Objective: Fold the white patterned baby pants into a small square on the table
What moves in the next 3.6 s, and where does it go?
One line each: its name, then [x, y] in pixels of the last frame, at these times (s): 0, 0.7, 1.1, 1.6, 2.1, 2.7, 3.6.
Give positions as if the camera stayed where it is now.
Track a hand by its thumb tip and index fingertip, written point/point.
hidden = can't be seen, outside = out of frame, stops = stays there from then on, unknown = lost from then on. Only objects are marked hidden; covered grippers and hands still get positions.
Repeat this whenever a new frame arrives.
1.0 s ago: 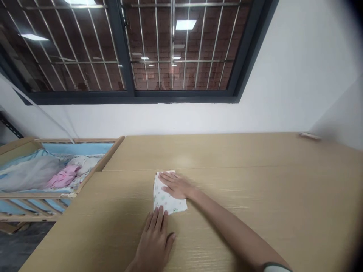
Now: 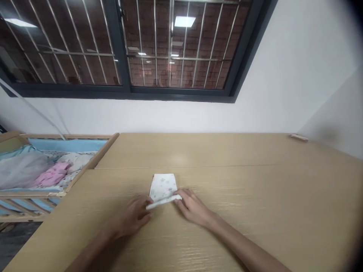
white patterned baby pants: [164, 190] [164, 181] [163, 182] [162, 181] [164, 180] [164, 189] [162, 191]
left hand: [150, 210]/[152, 203] [152, 178]/[151, 176] [169, 194]/[164, 175] [162, 198]/[158, 178] [155, 187]/[159, 179] [156, 196]/[154, 185] [172, 219]/[169, 200]
right hand: [177, 198]/[173, 197] [175, 175]/[177, 168] [165, 186]/[162, 173] [170, 186]/[170, 170] [176, 186]/[168, 174] [162, 178]/[164, 167] [161, 186]/[152, 178]

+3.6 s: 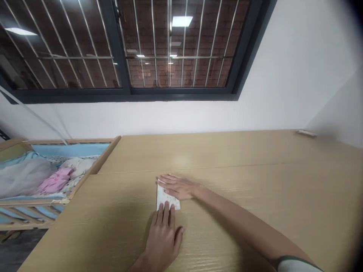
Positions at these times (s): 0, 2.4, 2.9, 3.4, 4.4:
white patterned baby pants: hidden hidden outside [156, 266] [175, 212]

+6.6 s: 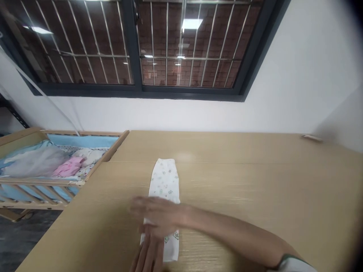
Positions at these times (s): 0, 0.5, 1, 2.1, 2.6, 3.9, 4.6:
white patterned baby pants: [163, 195] [163, 208] [168, 203] [175, 199] [173, 179] [173, 179] [173, 175]
right hand: [140, 230]/[129, 207] [153, 197]/[146, 185] [161, 167]/[157, 159] [194, 238]/[188, 237] [181, 161]/[178, 162] [169, 169]/[164, 162] [185, 181]/[182, 182]

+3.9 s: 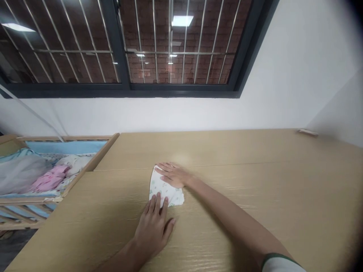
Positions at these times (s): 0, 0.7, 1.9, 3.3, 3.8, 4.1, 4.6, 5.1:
left hand: [172, 220]/[169, 198] [156, 205]/[157, 197] [169, 192]/[166, 175] [157, 183]/[156, 178] [159, 197]/[158, 191] [175, 226]/[173, 216] [176, 224]/[173, 201] [154, 189]/[150, 195]
right hand: [161, 177]/[155, 168] [178, 192]/[175, 193] [166, 191]/[163, 175] [173, 171]/[170, 158] [162, 176]/[160, 166] [154, 214]/[143, 200] [164, 178]/[157, 168] [171, 177]/[171, 174]

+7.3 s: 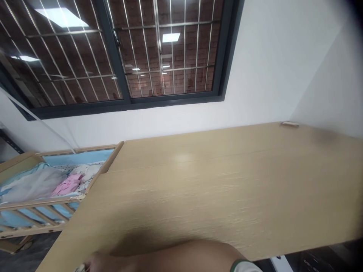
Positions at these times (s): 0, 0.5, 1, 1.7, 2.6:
white patterned baby pants: hidden [100, 249] [163, 207] [172, 203] [170, 197]

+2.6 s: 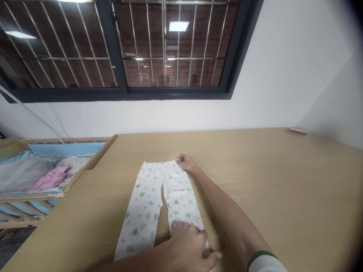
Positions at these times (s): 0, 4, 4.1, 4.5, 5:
white patterned baby pants: [161, 206] [156, 209] [154, 204] [157, 183] [160, 180]
right hand: [177, 161]/[178, 161] [174, 249]/[170, 251] [175, 232]/[170, 234] [165, 163]/[163, 158] [159, 167]/[157, 160]

